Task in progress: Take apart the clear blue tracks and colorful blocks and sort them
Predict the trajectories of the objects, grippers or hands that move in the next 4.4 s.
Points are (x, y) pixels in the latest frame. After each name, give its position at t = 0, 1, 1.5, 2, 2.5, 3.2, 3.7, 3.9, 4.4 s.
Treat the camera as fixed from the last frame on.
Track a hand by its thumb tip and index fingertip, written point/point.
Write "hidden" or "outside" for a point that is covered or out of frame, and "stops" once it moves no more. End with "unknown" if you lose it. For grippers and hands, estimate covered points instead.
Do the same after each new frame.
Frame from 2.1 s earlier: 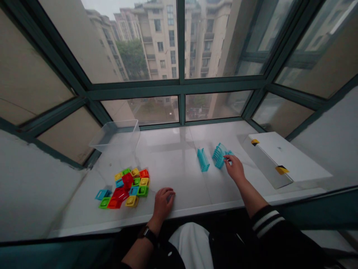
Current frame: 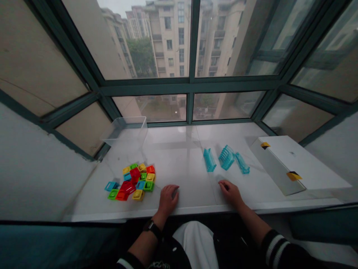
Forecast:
cluster of colorful blocks: (133, 183) (134, 183) (147, 183) (163, 183) (177, 189) stops
red block: (135, 174) (136, 174) (149, 174) (163, 175) (175, 178) (181, 178) (185, 177) (187, 177) (185, 180)
green block: (149, 186) (150, 186) (164, 186) (178, 185) (191, 190) (194, 190) stops
yellow block: (150, 177) (151, 178) (163, 177) (178, 176) (190, 181) hidden hidden hidden (196, 184)
orange block: (150, 170) (151, 170) (161, 170) (174, 170) (187, 175) (191, 174) stops
green block: (143, 176) (144, 177) (157, 176) (171, 176) (183, 180) hidden hidden hidden hidden
left hand: (177, 193)/(179, 188) (117, 181)/(115, 176) unknown
right hand: (221, 184)/(219, 184) (219, 186)/(217, 185) (218, 185)/(217, 185) (218, 186)/(216, 185) (213, 186)/(210, 185) (181, 184)/(181, 174) (184, 180)/(185, 175) (185, 181)/(185, 175) (188, 187)/(185, 175)

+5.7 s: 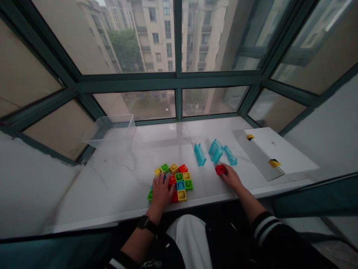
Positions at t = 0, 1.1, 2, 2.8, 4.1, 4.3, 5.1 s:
green block: (189, 185) (188, 185) (193, 178) (187, 183) (205, 172) stops
left hand: (173, 184)/(171, 175) (176, 184)/(174, 174) (184, 192)/(180, 176) (187, 188)/(185, 179) (173, 187)/(171, 180) stops
right hand: (221, 173)/(221, 165) (194, 190)/(190, 185) (198, 180)/(197, 178) (190, 189)/(186, 175) (204, 176)/(204, 167) (204, 176)/(204, 167) (201, 175)/(201, 168)

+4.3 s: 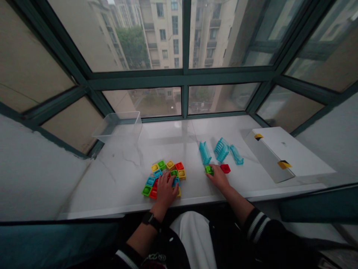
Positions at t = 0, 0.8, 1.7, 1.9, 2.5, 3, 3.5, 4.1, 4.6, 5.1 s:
yellow block: (182, 174) (182, 174) (182, 174) (182, 174) (184, 178) (189, 178) (188, 181) (188, 179) (204, 180) (213, 182)
left hand: (177, 183)/(175, 177) (177, 183)/(176, 177) (177, 183)/(176, 177) (177, 183)/(176, 177) (179, 186)/(177, 178) (183, 181)/(181, 172) (187, 183)/(187, 175) (186, 180)/(183, 173) (180, 178)/(179, 175) (178, 179)/(177, 177)
right hand: (208, 174)/(208, 165) (205, 173)/(206, 166) (210, 173)/(206, 169) (206, 174)/(202, 171) (188, 183)/(187, 176) (193, 182)/(191, 172) (191, 183)/(188, 172) (187, 187)/(185, 172) (205, 184)/(204, 175) (214, 187)/(210, 178)

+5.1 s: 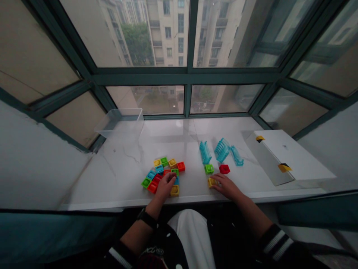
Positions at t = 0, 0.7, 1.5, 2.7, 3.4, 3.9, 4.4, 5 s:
orange block: (181, 167) (181, 167) (181, 167) (190, 172) (187, 176) (189, 176) (227, 164) (243, 170)
left hand: (177, 177)/(176, 175) (176, 177)/(176, 175) (174, 177)/(173, 167) (179, 175)/(178, 168) (188, 185)/(184, 172) (189, 185)/(185, 174) (177, 187)/(177, 178) (175, 186)/(176, 180)
right hand: (212, 186)/(209, 178) (213, 185)/(210, 177) (193, 176)/(188, 167) (193, 177)/(191, 168) (189, 179)/(188, 168) (186, 185)/(187, 167) (222, 169)/(228, 157) (237, 173)/(243, 168)

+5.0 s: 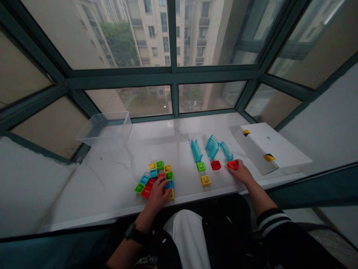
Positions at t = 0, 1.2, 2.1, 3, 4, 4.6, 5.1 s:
left hand: (169, 188)/(170, 182) (169, 188)/(170, 183) (168, 188)/(169, 182) (169, 188)/(169, 183) (158, 182)/(161, 178) (149, 186)/(146, 179) (150, 189)/(148, 180)
right hand: (229, 168)/(233, 162) (226, 165)/(230, 159) (228, 166)/(231, 158) (226, 165)/(230, 159) (216, 166)/(216, 162) (203, 169)/(199, 166) (179, 195)/(170, 187)

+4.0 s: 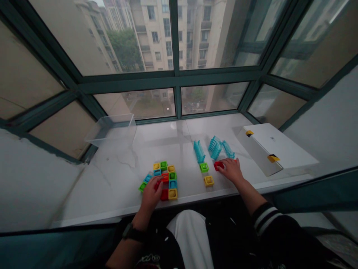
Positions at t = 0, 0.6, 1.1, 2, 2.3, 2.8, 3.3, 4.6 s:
cluster of colorful blocks: (160, 181) (162, 182) (165, 180) (168, 178) (167, 178) (165, 181) (161, 181) (161, 181)
green block: (172, 176) (172, 176) (177, 173) (179, 171) (178, 171) (178, 174) stops
left hand: (162, 182)/(164, 178) (153, 186)/(150, 179) (154, 189)/(151, 180) (160, 189)/(156, 181) (167, 183)/(164, 174) (181, 183)/(174, 168) (178, 186)/(175, 171) (179, 183)/(176, 173)
right hand: (218, 166)/(219, 163) (206, 169)/(202, 166) (182, 195)/(174, 187) (180, 193)/(175, 184) (186, 176)/(180, 171) (184, 182)/(179, 179) (184, 181)/(181, 178) (183, 181)/(184, 167)

